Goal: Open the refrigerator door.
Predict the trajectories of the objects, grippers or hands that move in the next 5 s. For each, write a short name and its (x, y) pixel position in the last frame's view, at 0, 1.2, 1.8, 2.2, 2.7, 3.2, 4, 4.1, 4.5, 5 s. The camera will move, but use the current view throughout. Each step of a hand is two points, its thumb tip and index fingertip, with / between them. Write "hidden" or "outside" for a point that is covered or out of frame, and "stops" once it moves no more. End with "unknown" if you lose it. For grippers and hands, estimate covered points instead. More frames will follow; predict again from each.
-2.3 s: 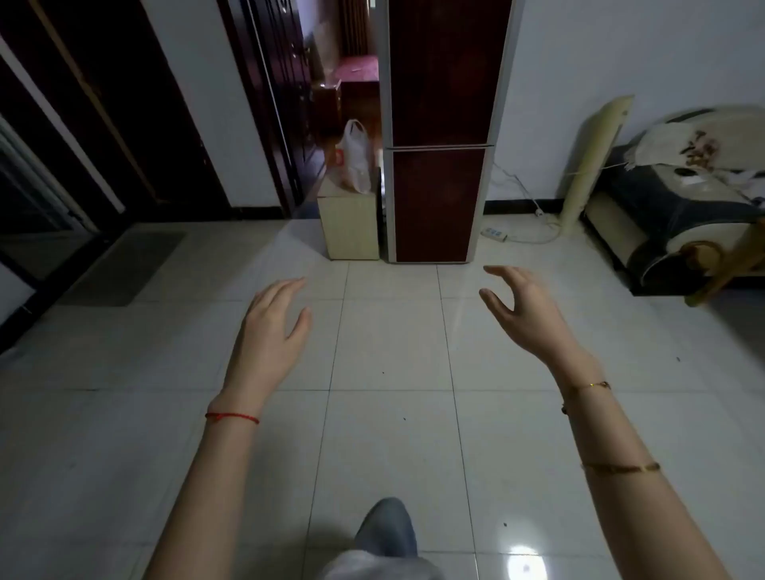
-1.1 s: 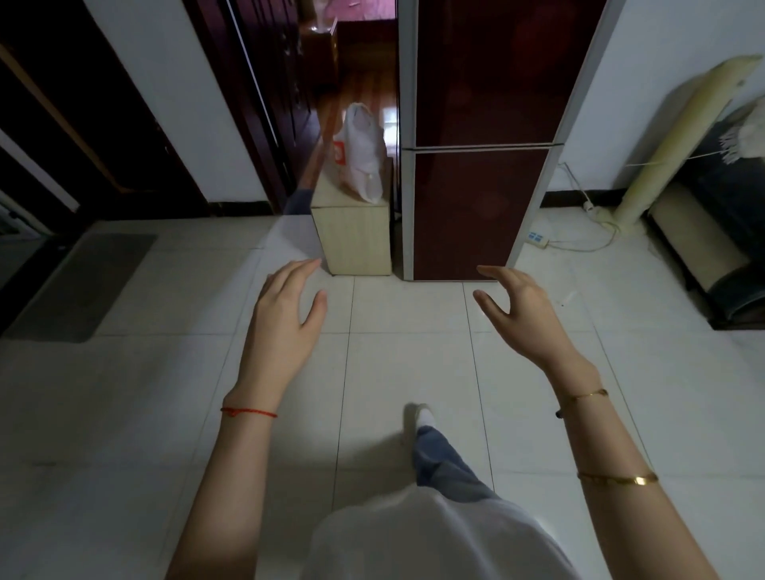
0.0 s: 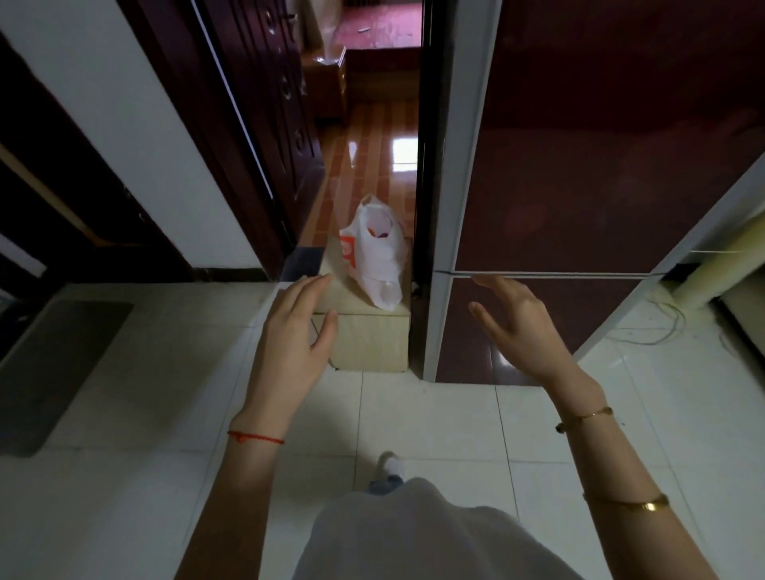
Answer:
dark red upper refrigerator door: (598, 132) (598, 132) (657, 35) (677, 28) (718, 84) outside outside outside outside outside
left hand: (331, 311)/(326, 276) (418, 169)/(413, 138) (462, 155)/(450, 134) (456, 172)/(454, 151) (488, 238)/(496, 235) (578, 224)/(597, 163) outside outside outside outside
right hand: (473, 307)/(475, 280) (473, 108)/(489, 63) (466, 47)/outside (468, 62)/outside (526, 130)/(595, 45) (743, 227)/outside outside outside unknown

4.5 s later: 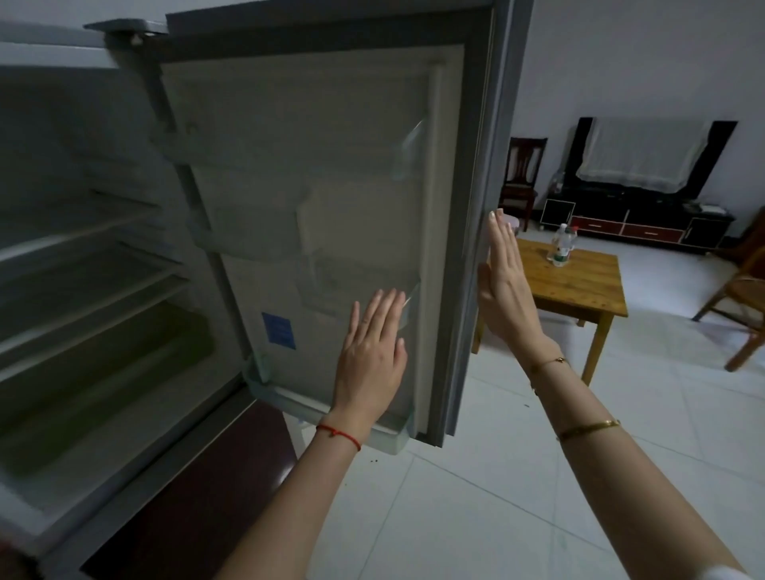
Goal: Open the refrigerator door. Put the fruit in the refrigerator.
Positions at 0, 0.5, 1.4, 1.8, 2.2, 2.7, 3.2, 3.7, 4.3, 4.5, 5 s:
dark red upper refrigerator door: (335, 233) (339, 215) (315, 206) (309, 208) (296, 326) stops
left hand: (398, 335)/(395, 290) (431, 284)/(433, 251) (432, 244)/(430, 216) (441, 236)/(431, 214) (433, 246)/(421, 218) (380, 336)/(355, 312) (309, 550)/(265, 537) outside outside outside outside
right hand: (488, 264)/(497, 215) (488, 224)/(489, 182) (453, 191)/(446, 159) (452, 186)/(453, 159) (461, 202)/(459, 177) (432, 267)/(418, 244) (366, 367)/(343, 350) (199, 517)/(166, 499) outside outside outside

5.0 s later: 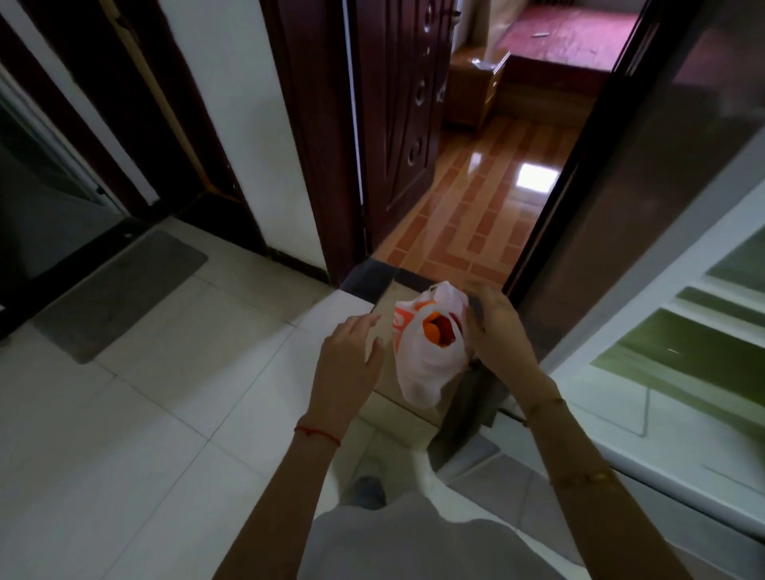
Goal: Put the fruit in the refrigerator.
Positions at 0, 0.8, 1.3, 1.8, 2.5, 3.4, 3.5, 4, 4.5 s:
white plastic bag with red print: (430, 344) (434, 346) (438, 345) (435, 339) (412, 354) (428, 458) (446, 472) (633, 509) (751, 455)
small squat orange: hidden hidden hidden hidden (429, 333) (437, 485) (458, 508) outside outside
orange: hidden hidden hidden hidden hidden (427, 455) (444, 473) (640, 518) outside
orange: hidden hidden hidden hidden (391, 336) (373, 460) (389, 476) (604, 538) outside
yellow apple: hidden (441, 329) (444, 324) (423, 337) (389, 359) (363, 508) (379, 524) outside hidden
left hand: (385, 333)/(382, 320) (436, 307)/(439, 311) (445, 295)/(443, 299) (422, 291)/(422, 300) (373, 301)/(373, 308) (369, 380)/(390, 360) (391, 391)/(413, 372) (651, 413)/(677, 381) outside
right hand: (460, 307)/(459, 283) (443, 293)/(438, 284) (445, 284)/(444, 287) (443, 278)/(443, 282) (452, 300)/(445, 289) (527, 453)/(524, 420) (569, 479)/(566, 445) outside outside

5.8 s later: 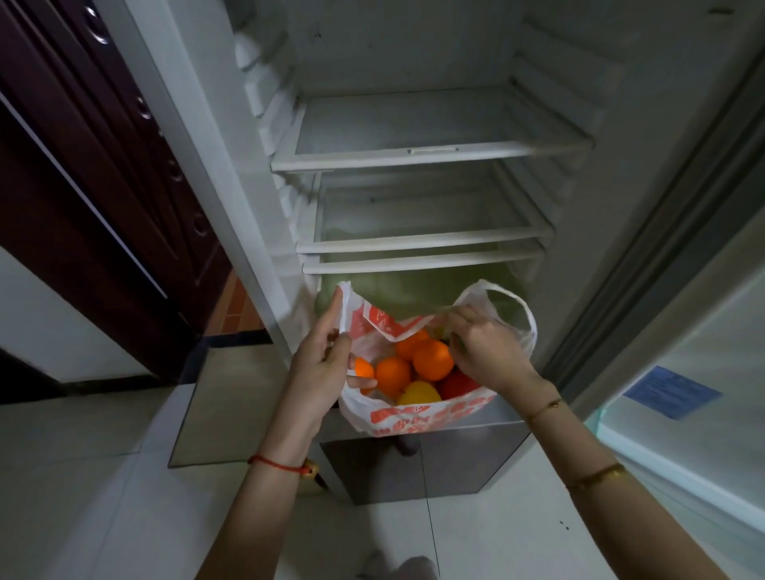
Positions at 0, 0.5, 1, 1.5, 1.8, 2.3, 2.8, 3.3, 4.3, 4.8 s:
white plastic bag with red print: (430, 365) (428, 363) (424, 358) (419, 366) (414, 359) (406, 356) (416, 357) (408, 350) (429, 354) (428, 351)
small squat orange: (433, 360) (431, 361) (431, 357) (403, 213) (353, 101) (326, 122) stops
orange: (412, 344) (412, 344) (412, 344) (412, 344) (412, 344) (412, 344) (412, 344) (408, 339) (408, 104) (387, 107)
left hand: (347, 333)/(339, 281) (349, 355)/(330, 295) (359, 346)/(337, 282) (355, 313)/(335, 257) (349, 310)/(332, 258) (344, 312)/(324, 257) (352, 316)/(326, 261) (350, 323)/(323, 267) (353, 302)/(327, 253) (354, 302)/(328, 253)
right hand: (457, 337)/(438, 319) (428, 362)/(431, 320) (418, 358)/(418, 327) (395, 246)/(422, 194) (343, 127)/(379, 81) (319, 145)/(350, 103) (404, 322)/(421, 330) (403, 341)/(409, 320) (406, 111)/(434, 78) (390, 109)/(427, 81)

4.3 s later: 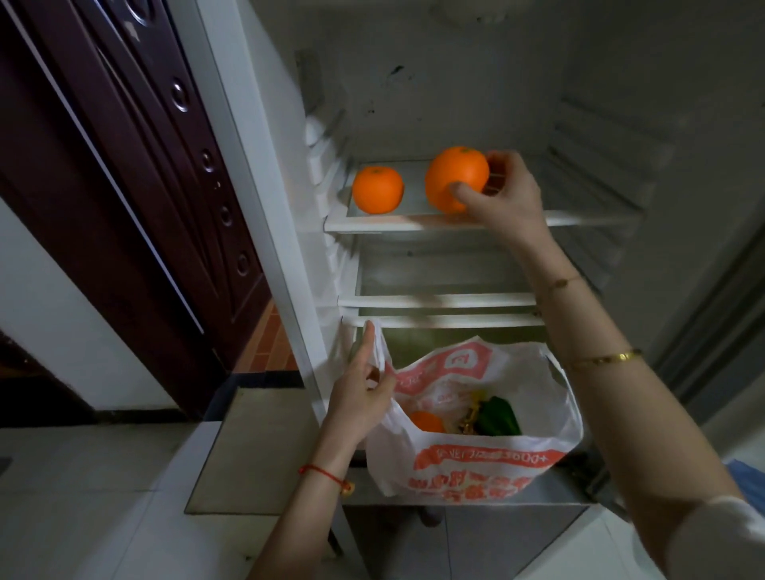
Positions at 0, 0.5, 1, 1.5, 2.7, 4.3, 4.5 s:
orange: (457, 179) (434, 179) stops
orange: (426, 422) (426, 422) (426, 422) (416, 424) (506, 179) (493, 178) (493, 178)
left hand: (392, 363)/(369, 312) (393, 363)/(370, 311) (403, 383)/(380, 324) (401, 392)/(372, 332) (408, 365)/(385, 313) (383, 416)/(359, 351) (386, 408)/(361, 344)
right hand: (454, 185)/(481, 156) (437, 182)/(472, 157) (446, 390)/(445, 391) (410, 419)/(411, 405) (491, 188)/(530, 164) unknown

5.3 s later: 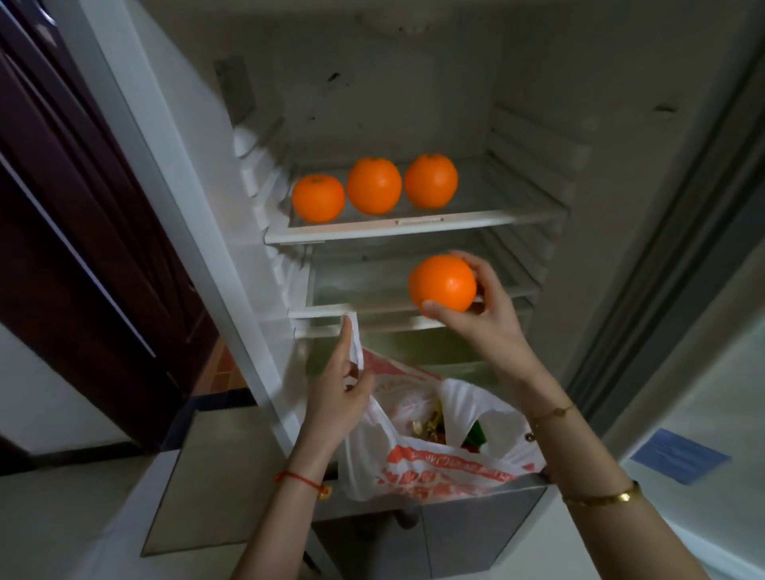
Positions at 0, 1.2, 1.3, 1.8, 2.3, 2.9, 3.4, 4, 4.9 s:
white plastic bag with red print: (433, 437) (434, 431) (434, 434) (428, 440) (422, 451) (418, 443) (416, 437) (401, 436) (405, 446)
orange: (442, 285) (490, 180) stops
yellow apple: (410, 462) (410, 462) (410, 462) (410, 462) (410, 462) (397, 457) (367, 279) (326, 275) (329, 280)
left hand: (372, 363)/(347, 309) (377, 355)/(353, 303) (375, 359)/(350, 306) (373, 389)/(350, 326) (375, 422)/(355, 356) (361, 404)/(338, 342) (347, 390)/(325, 329) (346, 386)/(318, 328) (348, 396)/(321, 337)
right hand: (426, 308)/(452, 255) (467, 203)/(520, 147) (475, 201)/(537, 151) (429, 373)/(430, 373) (421, 490)/(417, 449) (414, 469)/(403, 425) (372, 301)/(391, 262) (324, 294)/(346, 261) (340, 300)/(369, 269)

